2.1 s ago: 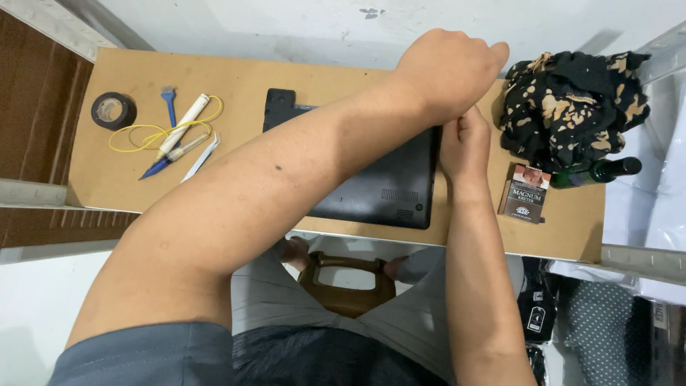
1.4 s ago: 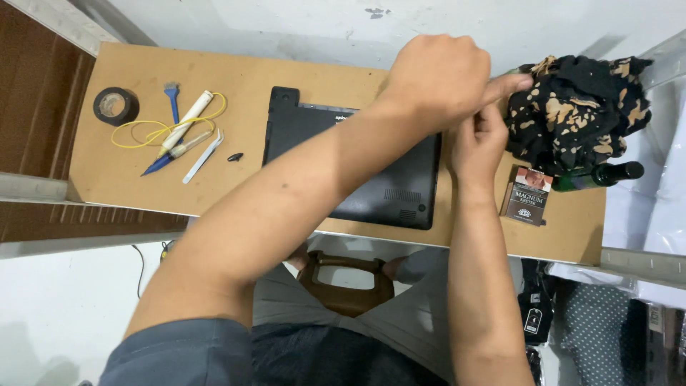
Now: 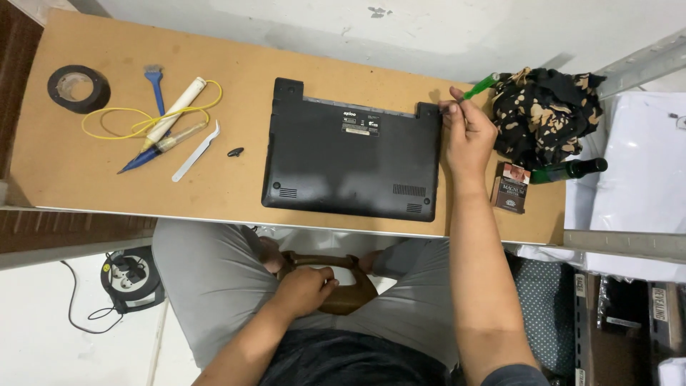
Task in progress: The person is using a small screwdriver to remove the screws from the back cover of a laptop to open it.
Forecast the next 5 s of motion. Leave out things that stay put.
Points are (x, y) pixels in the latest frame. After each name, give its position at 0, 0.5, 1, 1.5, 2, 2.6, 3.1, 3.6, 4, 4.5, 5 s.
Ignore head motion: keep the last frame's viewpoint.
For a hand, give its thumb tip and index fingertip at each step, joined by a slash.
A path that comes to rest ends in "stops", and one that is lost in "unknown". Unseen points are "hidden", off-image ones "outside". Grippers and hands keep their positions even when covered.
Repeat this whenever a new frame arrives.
green-handled screwdriver: (467, 95) (472, 91) (489, 85) (489, 88) (490, 90) (480, 95) (473, 104) (483, 93) (496, 92) stops
small black magnet with screws: (236, 152) (236, 152) (236, 152) (236, 152) (236, 152) (236, 152) (236, 152) (233, 150) (331, 125) (368, 115) (404, 106)
left hand: (334, 281)/(330, 283) (461, 129)/(478, 107) (502, 79)/(515, 73) (499, 80)/(511, 75) (499, 86)/(511, 81) (494, 92)/(496, 85) (422, 111)/(432, 104) (237, 156)/(231, 146) (333, 132)/(336, 122) (437, 112)/(430, 111) (439, 108)/(433, 109)
right hand: (456, 104)/(453, 92) (457, 104)/(449, 99) (461, 106)/(452, 108) (463, 105)/(454, 100) (460, 109)/(449, 104) (458, 109)/(449, 101) (477, 105)/(468, 98) (470, 99)/(468, 101) (475, 100)/(471, 95) (479, 102)/(473, 100) (482, 102)/(474, 101)

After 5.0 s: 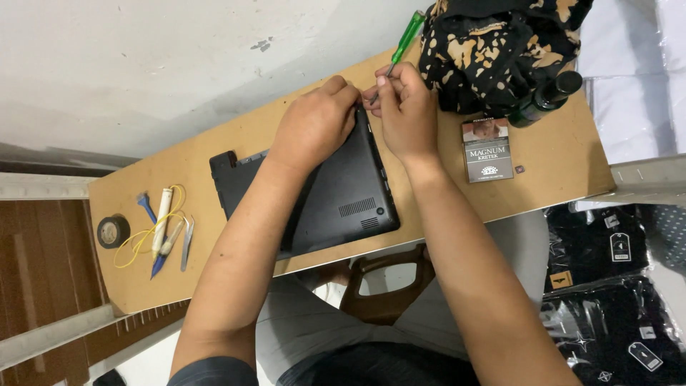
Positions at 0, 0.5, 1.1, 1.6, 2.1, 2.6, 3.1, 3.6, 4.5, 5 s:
green-handled screwdriver: (396, 59) (396, 59) (387, 70) (395, 59) (392, 62) (395, 187) (395, 195) (367, 159) (289, 160) (289, 168)
small black magnet with screws: (300, 134) (329, 105) (201, 231) (202, 227) (202, 232) stops
left hand: (351, 105)/(349, 107) (332, 113)/(339, 104) (201, 233)/(200, 223) (207, 231)/(194, 220) (203, 235)/(195, 225) (233, 269)/(216, 251) (256, 273)/(244, 256) (239, 251)/(238, 246) (241, 252)/(240, 245) (245, 253)/(242, 244)
right hand: (382, 78)/(376, 81) (382, 77)/(375, 80) (379, 75)/(380, 78) (384, 74)/(390, 79) (382, 75)/(385, 80) (398, 200)/(399, 212) (394, 207)/(390, 215) (353, 175)/(353, 162) (274, 167)/(278, 166) (275, 177)/(280, 175)

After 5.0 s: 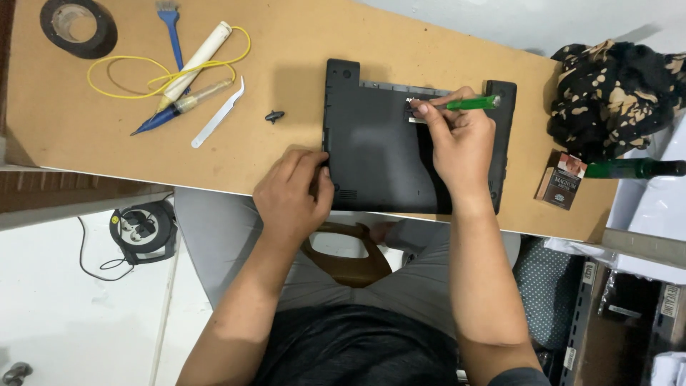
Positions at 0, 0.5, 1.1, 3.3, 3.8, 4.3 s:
green-handled screwdriver: (451, 105) (478, 118) (389, 53) hidden hidden hidden
left hand: (323, 167)/(327, 155) (325, 168)/(329, 156) (318, 167)/(325, 157) (202, 49)/(213, 58) unknown
right hand: (421, 105)/(429, 106) (448, 113)/(454, 115) (364, 65)/(371, 64) (349, 61)/(369, 77) (360, 64)/(385, 83) (346, 62)/(370, 85)

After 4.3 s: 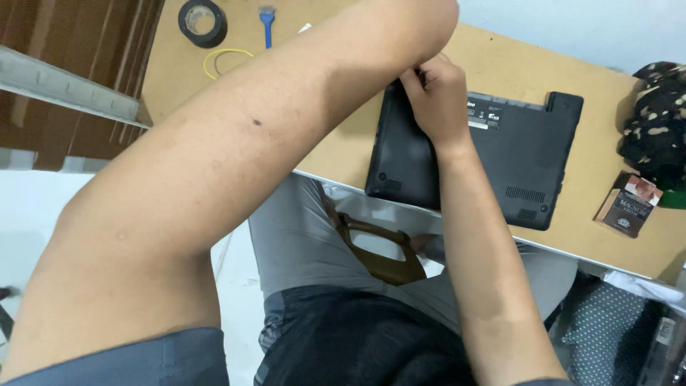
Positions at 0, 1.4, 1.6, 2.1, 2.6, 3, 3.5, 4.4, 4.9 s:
right hand: (405, 64)/(423, 87) (410, 67)/(426, 77) (414, 67)/(431, 76) (413, 63)/(424, 79) (413, 71)/(425, 80) (422, 72)/(434, 80) (420, 69)/(435, 81) (415, 71)/(429, 79) (415, 58)/(426, 76)

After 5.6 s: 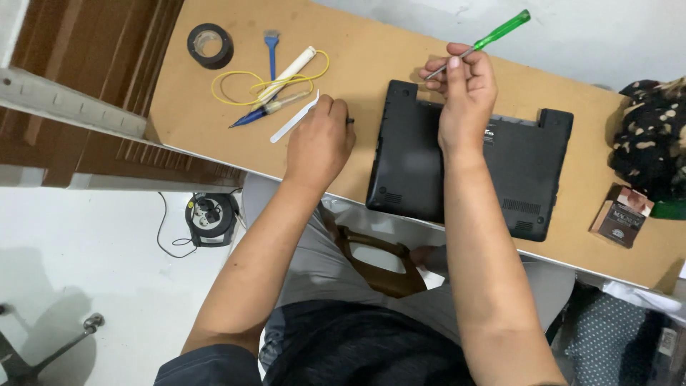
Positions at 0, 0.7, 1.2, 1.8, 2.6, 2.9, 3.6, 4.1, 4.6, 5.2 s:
black laptop: (489, 172) (489, 172) (489, 172) (489, 172) (489, 172) (489, 172) (459, 164) (456, 169) (469, 178) (474, 182)
green-handled screwdriver: (478, 46) (473, 44) (473, 43) (472, 42) (469, 41) (452, 67) (560, 250) (580, 276) (641, 312) (655, 314)
small black magnet with screws: (350, 121) (392, 83) (396, 84) (396, 84) (354, 119) stops
left hand: (346, 127)/(337, 124) (382, 85)/(394, 83) (389, 83)/(401, 85) (386, 87)/(398, 83) (330, 131)/(340, 130) (329, 144)/(336, 150) (380, 214)/(372, 170) (380, 213)/(365, 166) (375, 191)/(362, 152) (378, 192)/(362, 153)
right hand: (456, 58)/(451, 52) (452, 58)/(445, 54) (452, 57)/(445, 53) (452, 57)/(445, 52) (452, 58)/(448, 57) (464, 59)/(453, 58) (523, 246)/(538, 255) (533, 251)/(551, 275) (594, 271)/(601, 307) (598, 274)/(610, 310)

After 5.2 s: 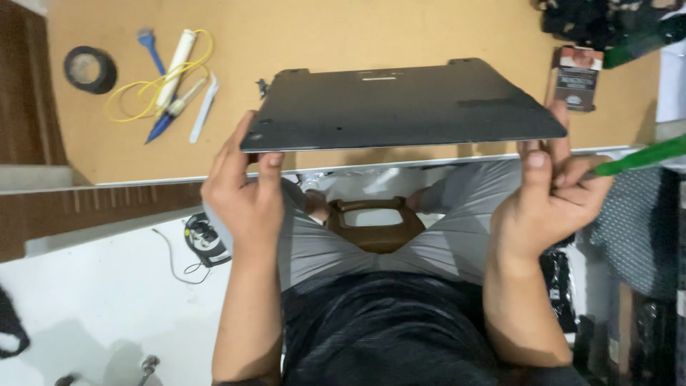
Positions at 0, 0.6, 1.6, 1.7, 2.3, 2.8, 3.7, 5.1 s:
black laptop: (390, 105) (407, 112) (374, 98) (374, 99) (369, 100) (369, 102) (371, 116) (336, 101)
green-handled screwdriver: (606, 169) hidden (525, 143) (526, 141) (526, 133) (526, 133) (528, 126) (534, 75)
left hand: (273, 151)/(252, 118) (291, 165)/(260, 138) (309, 202)/(289, 147) (309, 203)/(288, 148) (308, 211)/(283, 156) (307, 213)/(285, 161) (300, 229)/(306, 174) (269, 202)/(259, 151)
right hand: (538, 150)/(564, 184) (560, 147)/(558, 173) (478, 149)/(502, 160) (479, 148)/(503, 158) (478, 143)/(506, 152) (478, 144)/(505, 152) (485, 140)/(507, 145) (534, 94)/(542, 93)

